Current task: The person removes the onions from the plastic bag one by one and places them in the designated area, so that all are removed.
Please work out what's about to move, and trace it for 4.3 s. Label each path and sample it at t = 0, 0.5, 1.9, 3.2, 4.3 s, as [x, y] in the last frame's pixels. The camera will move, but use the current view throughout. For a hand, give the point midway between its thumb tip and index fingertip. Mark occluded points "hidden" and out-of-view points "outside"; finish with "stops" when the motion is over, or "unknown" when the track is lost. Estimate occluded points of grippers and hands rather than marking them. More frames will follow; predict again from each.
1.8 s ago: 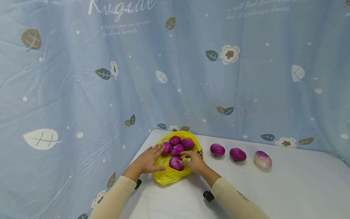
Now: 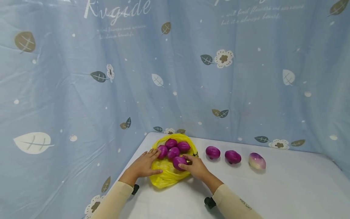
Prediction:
purple onion: [179, 163] [186, 162] [210, 159] [229, 160] [248, 162]
right hand: [179, 161] [187, 160] [212, 157] [232, 158] [251, 160]

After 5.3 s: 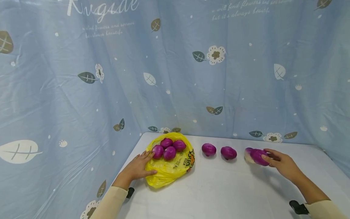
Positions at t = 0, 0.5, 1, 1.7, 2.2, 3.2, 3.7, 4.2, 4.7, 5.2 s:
purple onion: [260, 157] [268, 158] [273, 159] [277, 161] [279, 162] [280, 162] [276, 160] [277, 160] [276, 160] [280, 161]
right hand: [265, 155] [273, 156] [279, 157] [283, 158] [284, 158] [285, 162] [285, 162] [286, 161] [283, 159] [287, 159]

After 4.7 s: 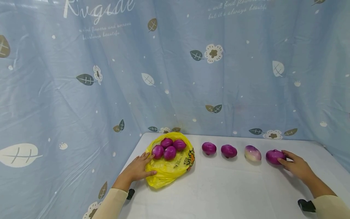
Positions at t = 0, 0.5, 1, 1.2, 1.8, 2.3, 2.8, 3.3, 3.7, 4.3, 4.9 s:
purple onion: [157, 151] [157, 151] [157, 151] [157, 151] [157, 151] [157, 151] [157, 151] [159, 154] [160, 163] [160, 171] [161, 169]
yellow plastic bag: [170, 162] [170, 162] [170, 162] [170, 162] [170, 162] [170, 162] [170, 162] [170, 164] [170, 168] stops
right hand: [283, 156] [287, 156] [286, 157] [286, 156] [291, 155] [287, 150] [267, 141] [253, 143] [245, 144] [231, 146] [201, 152]

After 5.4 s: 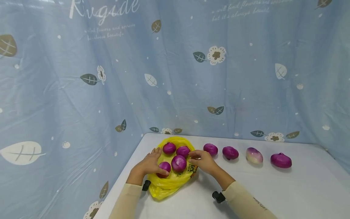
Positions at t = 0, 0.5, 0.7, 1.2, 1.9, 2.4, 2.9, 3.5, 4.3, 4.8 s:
purple onion: [164, 169] [164, 169] [164, 169] [162, 169] [167, 170] [178, 165] [186, 164] [195, 164] [207, 164] [208, 167]
left hand: [163, 162] [164, 154] [161, 153] [159, 154] [160, 156] [160, 158] stops
right hand: [188, 159] [171, 166] [165, 169] [160, 169] [166, 168] [178, 163] [187, 162] [197, 163] [210, 164] [212, 167]

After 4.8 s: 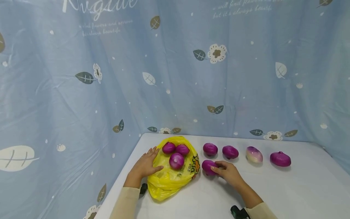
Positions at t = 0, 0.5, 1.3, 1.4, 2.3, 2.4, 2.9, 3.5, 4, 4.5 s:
right hand: [212, 167] [212, 168] [212, 169] [212, 168] [199, 158] [196, 158] [181, 159] [173, 161] [171, 163] [175, 162]

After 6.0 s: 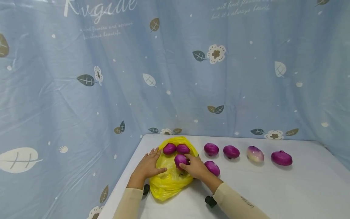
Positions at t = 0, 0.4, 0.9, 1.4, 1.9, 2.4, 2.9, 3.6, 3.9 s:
purple onion: [181, 161] [183, 162] [186, 161] [193, 158] [206, 155] [217, 157] [226, 160] [235, 167] [236, 169]
right hand: [181, 161] [183, 161] [186, 160] [194, 156] [208, 154] [220, 155] [229, 158] [238, 165] [240, 168]

